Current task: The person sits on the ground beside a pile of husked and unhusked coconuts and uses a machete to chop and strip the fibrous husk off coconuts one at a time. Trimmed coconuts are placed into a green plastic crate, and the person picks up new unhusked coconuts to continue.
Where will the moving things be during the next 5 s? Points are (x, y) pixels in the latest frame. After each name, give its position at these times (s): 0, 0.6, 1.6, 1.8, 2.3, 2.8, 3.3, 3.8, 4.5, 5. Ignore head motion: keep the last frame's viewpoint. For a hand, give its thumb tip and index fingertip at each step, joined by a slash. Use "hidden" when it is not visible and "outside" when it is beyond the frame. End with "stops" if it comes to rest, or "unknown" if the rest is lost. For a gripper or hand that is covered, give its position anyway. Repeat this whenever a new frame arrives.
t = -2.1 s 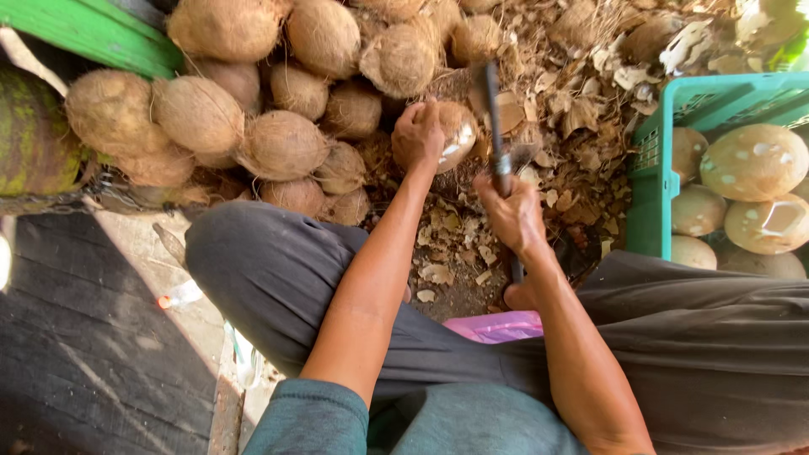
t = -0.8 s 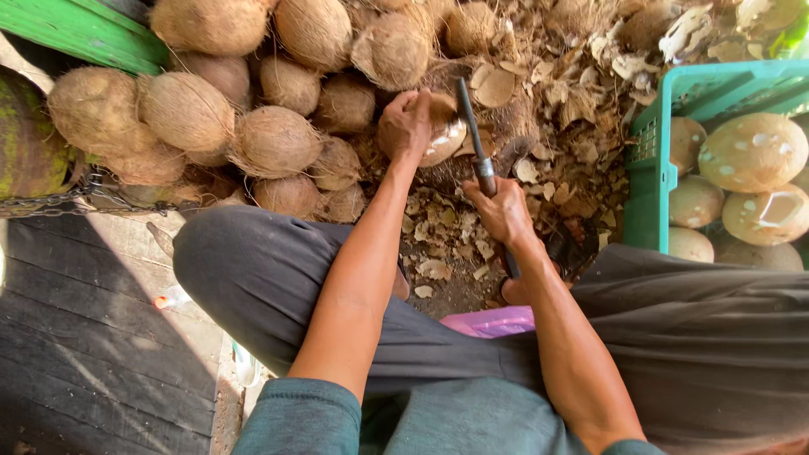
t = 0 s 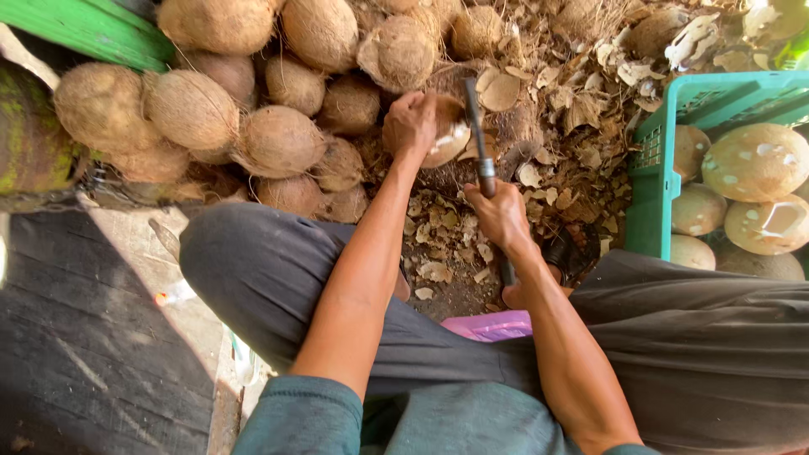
machete with metal-collared handle: (484, 158) (496, 141) (643, 123) (583, 121) (530, 146) (489, 151) (504, 127) (501, 153) (526, 153) (494, 164)
left hand: (432, 88)/(431, 104) (424, 90)/(424, 97) (448, 107)/(428, 93) (438, 84)/(427, 96) (435, 80)/(432, 100) (434, 79)/(432, 104) (431, 81)/(423, 97) (430, 87)/(421, 98) (433, 94)/(435, 114) (435, 96)/(432, 110)
right hand: (471, 182)/(478, 199) (481, 174)/(490, 181) (592, 135)/(601, 136) (543, 154)/(549, 152) (497, 164)/(502, 183) (472, 176)/(481, 197) (479, 157)/(493, 181) (482, 182)/(491, 201) (491, 166)/(496, 192) (479, 186)/(479, 195)

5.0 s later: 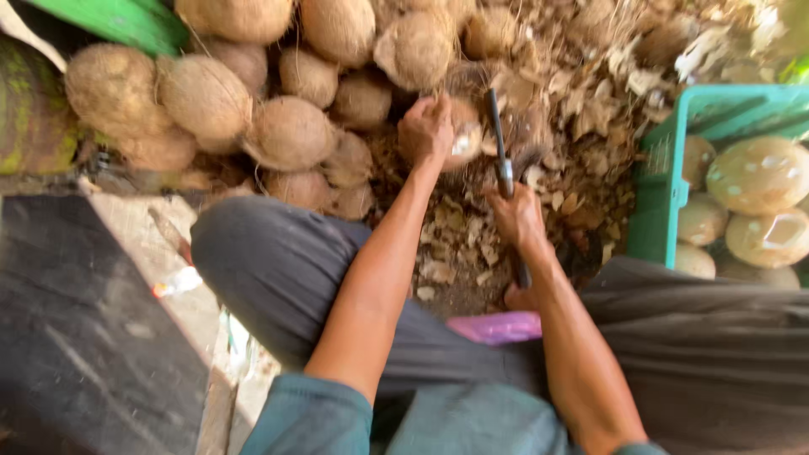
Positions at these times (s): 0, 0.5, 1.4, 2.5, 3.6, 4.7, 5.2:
machete with metal-collared handle: (503, 162) (527, 140) (495, 156) (543, 131) (530, 134) (500, 149) (519, 141)
left hand: (447, 91)/(442, 106) (443, 87)/(431, 94) (442, 97)/(428, 98) (460, 86)/(442, 97) (454, 87)/(442, 95) (453, 84)/(441, 86) (453, 87)/(442, 102)
right hand: (488, 184)/(487, 192) (502, 169)/(514, 191) (485, 186)/(487, 199) (510, 162)/(518, 171) (494, 163)/(507, 189) (486, 178)/(487, 195) (494, 168)/(502, 192)

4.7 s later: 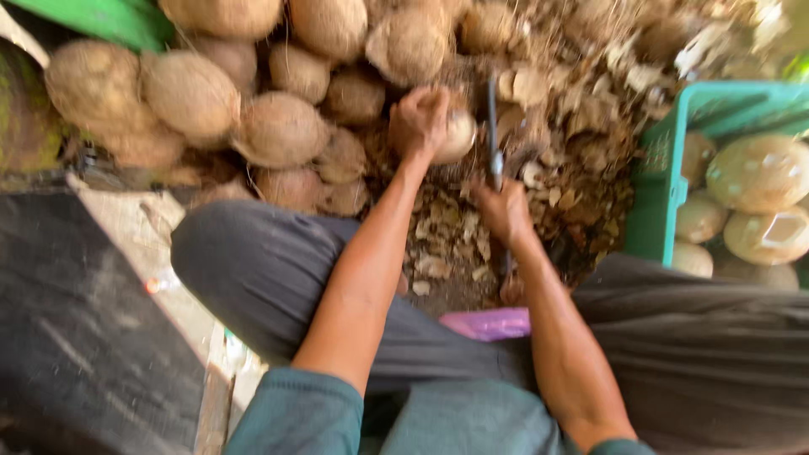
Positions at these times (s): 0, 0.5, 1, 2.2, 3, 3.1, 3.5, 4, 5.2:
machete with metal-collared handle: (494, 157) (513, 150) (492, 163) (511, 155) (508, 146) (522, 145) (525, 147) (501, 158) (504, 161)
left hand: (447, 92)/(436, 93) (447, 95)/(436, 109) (442, 94)/(427, 108) (445, 91)/(438, 109) (447, 92)/(435, 115) (447, 96)/(436, 115) (446, 100)/(435, 114) (447, 101)/(432, 98) (466, 98)/(441, 97)
right hand: (480, 185)/(482, 202) (488, 177)/(496, 201) (485, 175)/(490, 192) (484, 175)/(495, 203) (488, 177)/(500, 199) (489, 169)/(502, 194) (495, 166)/(503, 197) (477, 188)/(487, 202) (491, 199)/(498, 210)

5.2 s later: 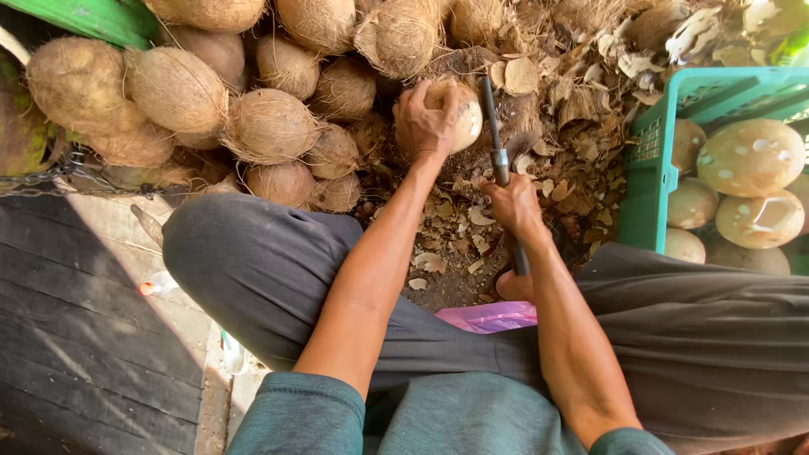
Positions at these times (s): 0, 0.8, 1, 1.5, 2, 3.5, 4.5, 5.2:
machete with metal-collared handle: (498, 149) (501, 149) (520, 134) (505, 147) (546, 123) (489, 150) (519, 137) (518, 129)
left hand: (458, 86)/(433, 86) (428, 93)/(417, 94) (424, 93)/(412, 93) (448, 76)/(432, 82) (439, 65)/(436, 93) (440, 74)/(436, 97) (429, 74)/(424, 94) (433, 75)/(426, 98)
right hand: (486, 188)/(493, 200) (480, 179)/(491, 195) (494, 162)/(505, 183) (485, 178)/(496, 196) (502, 154)/(509, 173) (473, 180)/(482, 195) (484, 157)/(494, 176) (482, 155)/(496, 180)

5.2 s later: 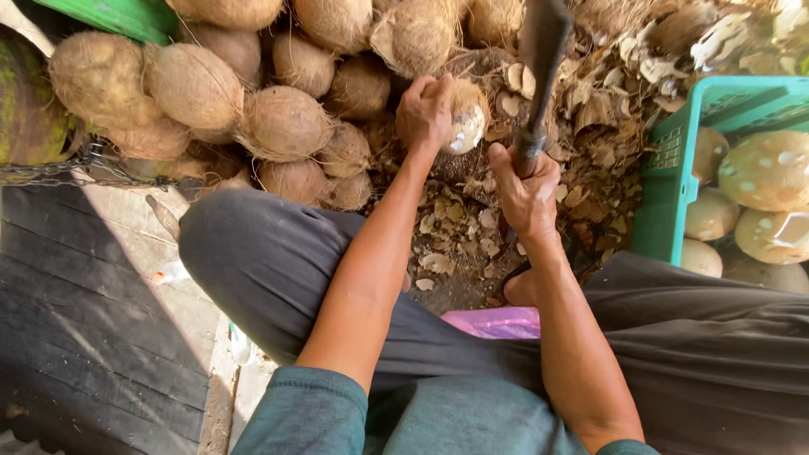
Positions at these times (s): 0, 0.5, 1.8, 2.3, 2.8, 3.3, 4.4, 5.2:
machete with metal-collared handle: (533, 131) (504, 147) (506, 138) (505, 156) (495, 157) (536, 147) (495, 163) (528, 142)
left hand: (448, 73)/(440, 97) (453, 83)/(441, 94) (442, 86)/(427, 92) (443, 89)/(427, 93) (457, 101)/(437, 93) (462, 109)/(445, 90) (449, 103)/(435, 88) (465, 110)/(401, 91)
right hand: (495, 157)/(508, 183) (484, 183)/(491, 195) (486, 173)/(495, 191) (489, 192)/(495, 201) (490, 187)/(495, 202) (501, 165)/(508, 184) (477, 196)/(483, 210) (503, 176)/(507, 189)

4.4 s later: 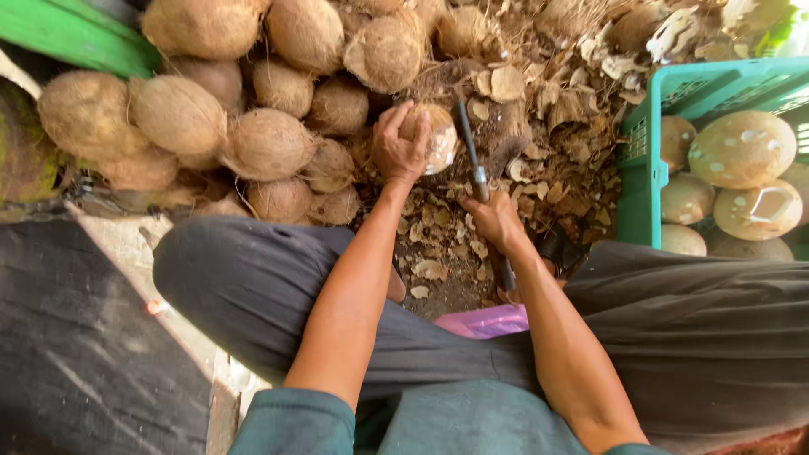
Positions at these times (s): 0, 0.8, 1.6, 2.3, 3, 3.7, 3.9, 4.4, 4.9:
machete with metal-collared handle: (477, 168) (505, 144) (547, 119) (485, 149) (506, 145) (491, 136) (478, 159) (504, 134) (516, 139)
left hand: (426, 114)/(412, 102) (442, 120)/(379, 107) (426, 100)/(406, 113) (415, 84)/(421, 108) (413, 90)/(420, 114) (416, 89)/(415, 108) (399, 98)/(392, 116) (411, 97)/(411, 119) (412, 96)/(413, 121)
right hand: (463, 201)/(470, 215) (486, 179)/(490, 191) (521, 148)/(528, 156) (474, 170)/(483, 186) (497, 158)/(499, 167) (470, 166)/(482, 184) (464, 191)/(475, 204) (479, 165)/(491, 185) (483, 160)/(492, 185)

